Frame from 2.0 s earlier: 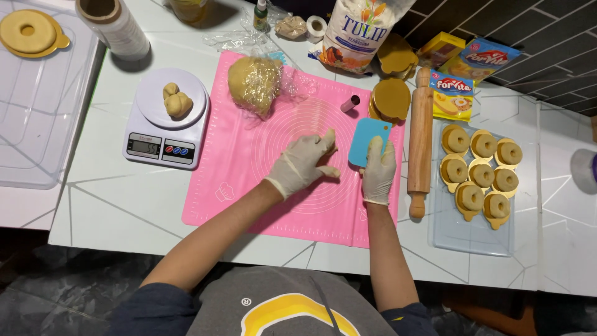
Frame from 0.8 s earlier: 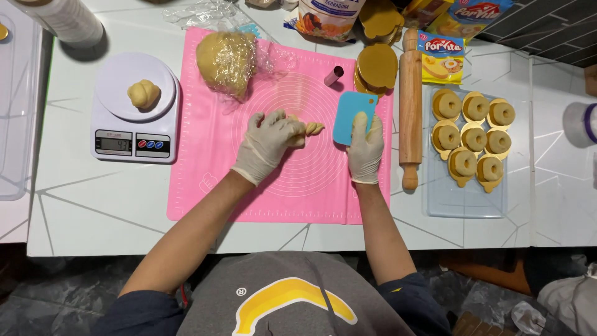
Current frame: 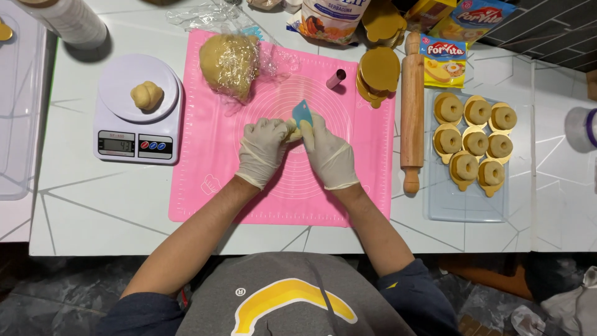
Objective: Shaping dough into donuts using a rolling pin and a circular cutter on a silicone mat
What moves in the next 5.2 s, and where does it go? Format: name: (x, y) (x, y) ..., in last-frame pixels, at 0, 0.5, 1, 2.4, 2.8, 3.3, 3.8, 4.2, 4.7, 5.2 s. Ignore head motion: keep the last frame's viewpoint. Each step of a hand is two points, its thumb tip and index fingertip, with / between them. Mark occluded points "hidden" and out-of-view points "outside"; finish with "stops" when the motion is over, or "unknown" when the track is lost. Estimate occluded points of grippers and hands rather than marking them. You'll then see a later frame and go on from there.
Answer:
blue dough scraper: (302, 119) (310, 140) (347, 119) (346, 119) (346, 120) (310, 133) (292, 122) (292, 127) (355, 113) (352, 115)
small dough piece: (293, 133) (289, 133) (167, 78) hidden (117, 66) (282, 136) (280, 137) (277, 134) (168, 79) hidden
left hand: (298, 135)/(291, 132) (296, 131)/(291, 130) (173, 73)/(167, 78) (150, 80)/(147, 52) (113, 65)/(127, 61) (286, 145)/(287, 126) (281, 142)/(279, 138) (283, 139)/(278, 139) (183, 76)/(170, 71) (175, 102)/(169, 66)
right hand: (301, 127)/(306, 115) (309, 139)/(313, 136) (354, 118)/(352, 113) (350, 119)/(346, 115) (353, 114)/(351, 131) (312, 134)/(318, 126) (291, 129)/(297, 123) (293, 121)/(304, 110) (367, 107)/(353, 116) (362, 111)/(359, 127)

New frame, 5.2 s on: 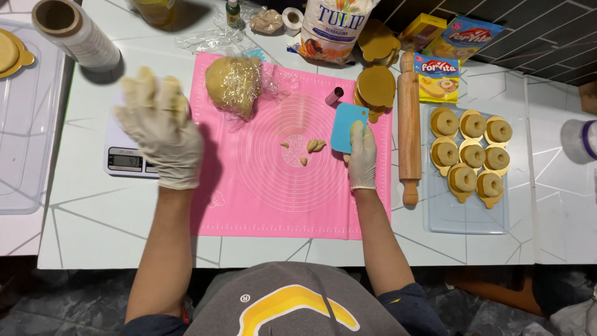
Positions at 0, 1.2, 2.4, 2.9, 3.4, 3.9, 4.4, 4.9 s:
blue dough scraper: (349, 129) (362, 126) (378, 132) (345, 138) stops
dough scraps: (316, 146) (326, 149) (263, 98) stops
clear plastic wrap sheet: (274, 82) (274, 82) (277, 79) (236, 81) (241, 86) (258, 91) (257, 86) (269, 87)
left hand: (181, 118)/(176, 86) (328, 145)/(324, 132) (256, 70)/(255, 70) (230, 79)/(215, 82) (234, 88)/(221, 89) (265, 106)/(275, 101) (274, 129)/(265, 107) (287, 138)/(268, 109)
right hand: (358, 124)/(356, 140) (357, 123)/(348, 129) (355, 123)/(357, 140) (281, 137)/(292, 110) (257, 100)/(258, 82) (256, 79)/(270, 79) (257, 61)/(266, 58) (294, 45)/(292, 49)

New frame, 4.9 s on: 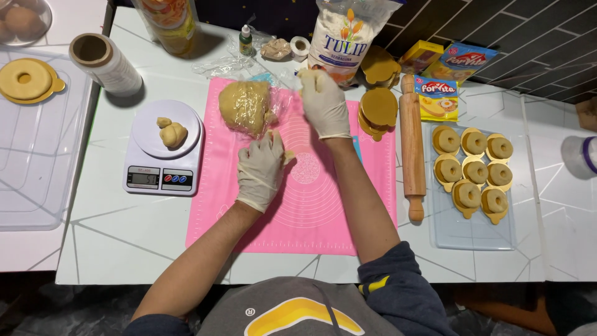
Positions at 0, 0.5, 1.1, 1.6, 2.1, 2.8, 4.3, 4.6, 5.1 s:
clear plastic wrap sheet: (278, 110) (269, 115) (285, 108) (293, 121) (302, 124) (293, 140) (288, 148) (292, 145) (292, 139)
left hand: (294, 157)/(277, 130) (297, 160)/(286, 137) (295, 144)/(274, 124) (274, 122)/(257, 110) (277, 127)/(269, 121) (229, 119)/(230, 116) (268, 123)/(267, 128) (260, 113)/(262, 117) (264, 131)/(248, 112)
right hand: (301, 73)/(299, 76) (269, 84)/(277, 87) (304, 73)/(306, 94) (319, 70)/(317, 89) (339, 79)/(341, 87) (337, 102)/(338, 129) (310, 105)/(305, 121) (330, 101)/(314, 100) (269, 83)/(279, 84)

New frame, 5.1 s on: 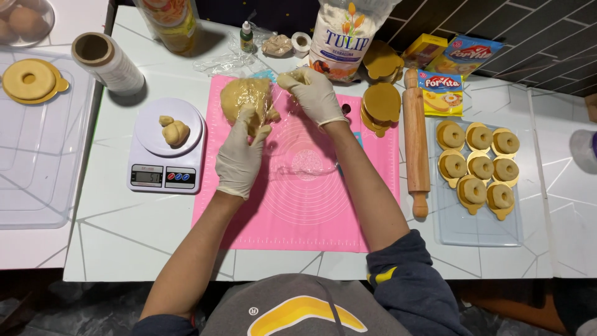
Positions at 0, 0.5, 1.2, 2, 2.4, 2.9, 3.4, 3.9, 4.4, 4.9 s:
clear plastic wrap sheet: (294, 135) (290, 137) (289, 143) (312, 151) (312, 141) (295, 166) (303, 146) (301, 135) (308, 142) (288, 158)
left hand: (266, 127)/(250, 108) (256, 127)/(269, 107) (269, 128)/(237, 92) (290, 142)/(282, 149) (278, 130)/(271, 132) (300, 160)/(291, 162) (270, 118)/(261, 133) (276, 133)/(274, 133) (269, 126)/(275, 125) (263, 122)/(259, 123)
right hand: (271, 79)/(280, 80) (275, 76)/(284, 53) (278, 118)/(280, 91) (337, 152)/(343, 148) (364, 115)/(361, 130) (294, 165)/(296, 159) (345, 140)/(344, 152) (315, 136)/(314, 137) (348, 110)/(341, 105) (308, 137)/(306, 138)

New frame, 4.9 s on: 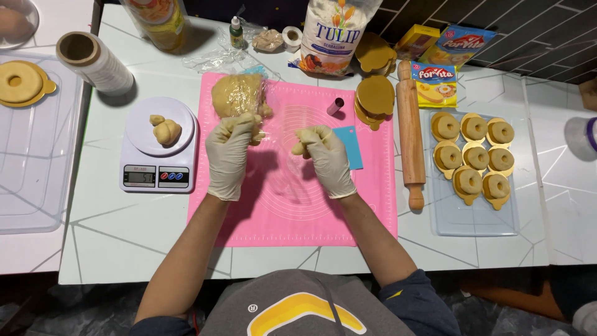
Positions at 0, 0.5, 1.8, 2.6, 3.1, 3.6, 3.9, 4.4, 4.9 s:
small dough ball: (167, 133) (167, 133) hidden (310, 168) (302, 163) (307, 159) (306, 159) (309, 160) (310, 156)
clear plastic wrap sheet: (282, 154) (282, 123) (247, 108) stops
left hand: (255, 119)/(250, 120) (289, 138)/(284, 138) (199, 115)/(166, 102) (310, 154)/(299, 161) (301, 172)/(302, 151) (306, 168)/(306, 144) (303, 167)/(302, 154) (311, 170)/(311, 151) (320, 167)/(307, 164)
right hand: (301, 133)/(299, 133) (294, 72)/(285, 79) (263, 104)/(270, 72) (317, 165)/(324, 143) (311, 163)/(312, 148) (304, 173)/(313, 151) (307, 171)/(312, 150) (308, 170)/(311, 154) (335, 153)/(355, 150)

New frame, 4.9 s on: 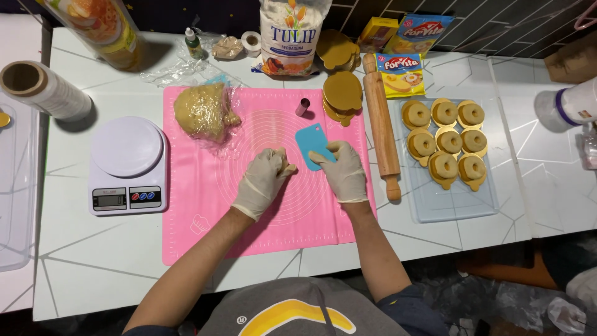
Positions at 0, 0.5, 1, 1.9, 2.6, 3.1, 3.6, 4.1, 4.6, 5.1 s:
blue dough scraper: (314, 146) (344, 140) (338, 140) stops
wooden rolling pin: (382, 124) (382, 124) (382, 124) (314, 124) (260, 156) (261, 159) (262, 163) (261, 169) (261, 171) (259, 179)
small dough ball: (281, 161) (281, 161) (281, 162) (268, 168) stops
left hand: (293, 170)/(280, 168) (299, 179)/(299, 152) (295, 170)/(289, 159) (263, 162)/(255, 142) (256, 159)/(249, 130) (256, 158)/(246, 130) (258, 166)/(247, 138) (254, 173)/(248, 146) (276, 164)/(279, 155) (265, 157)/(254, 130)
right hand: (305, 155)/(326, 149) (342, 134)/(357, 128) (330, 111)/(353, 98) (328, 164)/(342, 125) (282, 154)/(279, 142) (282, 148)/(283, 137) (282, 155)/(286, 136) (279, 167)/(285, 141) (281, 179)/(285, 148) (275, 190)/(279, 157)

